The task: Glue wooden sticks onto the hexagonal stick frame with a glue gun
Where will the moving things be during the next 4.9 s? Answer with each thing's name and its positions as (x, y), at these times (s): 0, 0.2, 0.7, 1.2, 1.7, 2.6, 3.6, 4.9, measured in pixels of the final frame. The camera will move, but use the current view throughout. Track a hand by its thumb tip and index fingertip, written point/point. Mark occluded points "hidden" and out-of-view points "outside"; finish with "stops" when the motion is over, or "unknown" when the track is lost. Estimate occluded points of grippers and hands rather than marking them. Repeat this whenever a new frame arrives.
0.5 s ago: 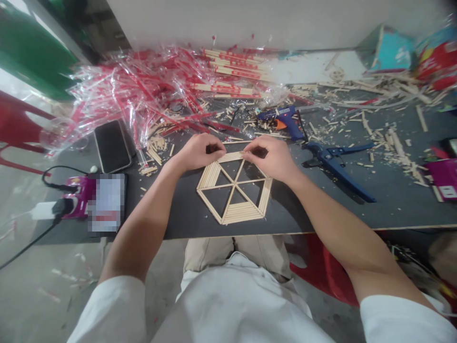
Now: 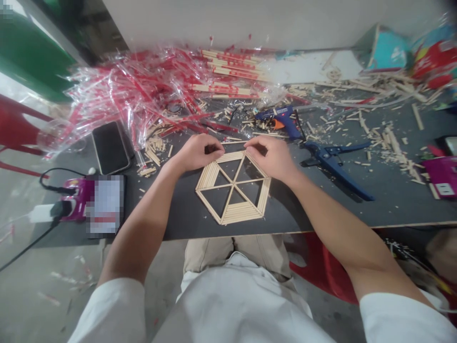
left hand: (222, 153)/(222, 154) (222, 152)/(221, 153) (224, 154)/(224, 152) (242, 166)/(231, 169) (243, 174)/(232, 174) (245, 174)/(232, 173) (231, 154)/(228, 150) (233, 159)/(230, 159)
right hand: (249, 149)/(244, 150) (253, 144)/(245, 147) (247, 153)/(241, 156) (246, 158)/(241, 161) (247, 158)/(243, 162) (257, 136)/(261, 142) (259, 139)/(257, 142) (257, 143)/(254, 147)

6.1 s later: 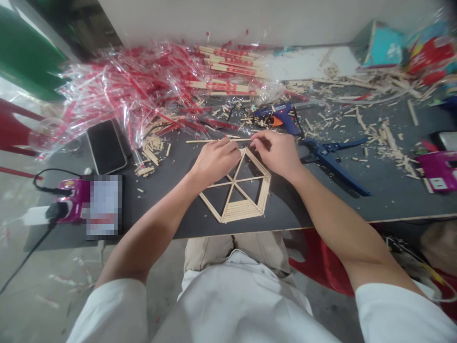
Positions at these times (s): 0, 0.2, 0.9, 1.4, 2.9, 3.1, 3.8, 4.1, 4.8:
left hand: (238, 154)/(234, 160) (237, 154)/(234, 159) (238, 155)/(235, 160) (219, 154)/(217, 151) (218, 155)/(217, 153) (218, 153)/(218, 152) (220, 157)/(218, 153) stops
right hand: (256, 142)/(249, 142) (256, 142)/(249, 142) (256, 142)/(249, 141) (256, 142)/(250, 140) (261, 140)/(253, 143) (261, 139)/(253, 140) (238, 153)/(238, 149) (235, 152)/(229, 155) (237, 153)/(230, 158)

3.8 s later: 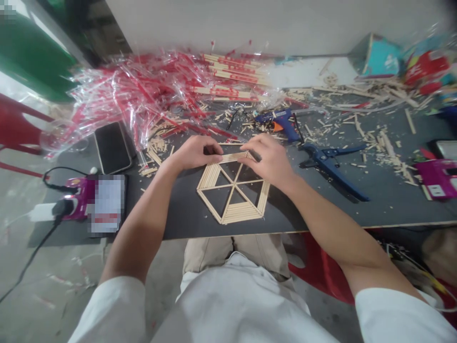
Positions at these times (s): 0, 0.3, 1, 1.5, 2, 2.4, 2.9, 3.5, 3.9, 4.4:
left hand: (222, 159)/(220, 156) (222, 158)/(220, 156) (223, 159)/(223, 157) (221, 157)/(222, 157) (221, 153)/(221, 155) (221, 153)/(221, 154) (231, 154)/(229, 155) (235, 160)/(233, 154) (229, 150)/(226, 148) (212, 140)/(213, 135)
right hand: (239, 156)/(240, 152) (236, 155)/(230, 158) (239, 156)/(232, 161) (238, 156)/(234, 161) (257, 145)/(246, 147) (277, 128)/(274, 127) (259, 140)/(257, 148) (254, 145)/(252, 152) (259, 138)/(262, 151) (252, 147)/(247, 151)

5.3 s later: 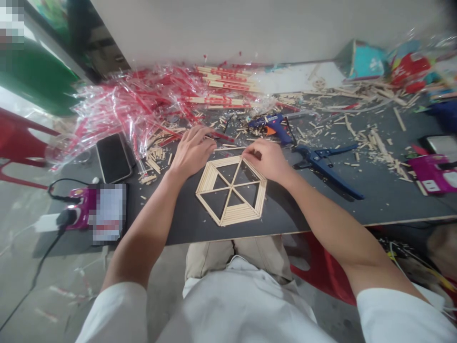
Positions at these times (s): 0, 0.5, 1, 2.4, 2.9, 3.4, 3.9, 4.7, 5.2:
blue hot glue gun: (274, 124) (274, 124) (274, 124) (289, 114) (271, 128) (266, 132) (266, 132) (250, 139) (242, 143)
left hand: (214, 146)/(216, 148) (226, 155)/(225, 155) (228, 156)/(227, 157) (233, 166)/(232, 160) (233, 166)/(230, 161) (233, 165)/(231, 161) (233, 166)/(230, 162) (215, 146)/(218, 146) (214, 147)/(220, 147)
right hand: (243, 155)/(244, 158) (247, 152)/(247, 154) (250, 151)/(253, 154) (281, 131)/(289, 118) (268, 143)/(271, 134) (268, 146)/(269, 138) (269, 145)/(269, 139) (251, 151)/(249, 140) (246, 153)/(242, 143)

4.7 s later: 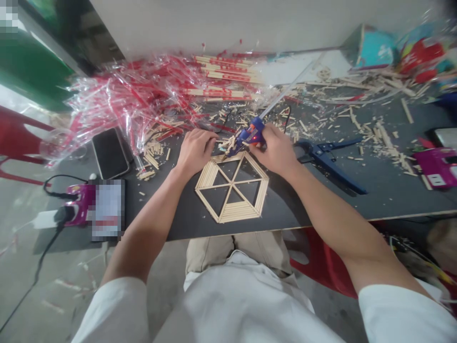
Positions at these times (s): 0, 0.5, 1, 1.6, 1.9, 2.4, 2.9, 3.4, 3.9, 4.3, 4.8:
blue hot glue gun: (250, 132) (242, 137) (243, 136) (266, 122) (272, 119) stops
long thin wooden stick: (221, 140) hidden hidden (226, 140) stops
right hand: (251, 145)/(250, 134) (246, 147)/(242, 137) (248, 147)/(243, 136) (259, 136)/(268, 126) (264, 133)/(277, 122) (233, 159)/(242, 150) (247, 148)/(245, 150) (245, 146)/(245, 151) (219, 183)/(213, 164) (222, 173)/(216, 161) (223, 170)/(222, 161)

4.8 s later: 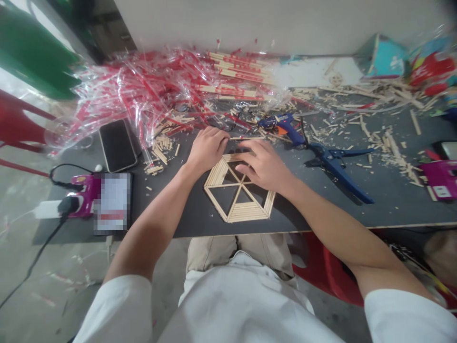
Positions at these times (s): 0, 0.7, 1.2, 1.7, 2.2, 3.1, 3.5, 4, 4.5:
long thin wooden stick: (242, 138) (241, 138) (241, 136) (239, 138) (235, 133) (241, 124) (250, 161) (256, 178) (248, 170)
left hand: (225, 140)/(229, 141) (225, 139)/(228, 141) (225, 139)/(227, 138) (222, 141)/(226, 138) (216, 135)/(225, 125) (225, 135)/(225, 133) (245, 166)/(249, 161) (239, 167)/(247, 176) (234, 166)/(232, 173)
right hand: (234, 168)/(232, 160) (275, 129)/(280, 134) (274, 127)/(276, 134) (283, 124)/(277, 139) (269, 134)/(267, 137) (266, 137)/(263, 141) (262, 141)/(261, 141) (266, 139)/(267, 140) (287, 122)/(284, 131)

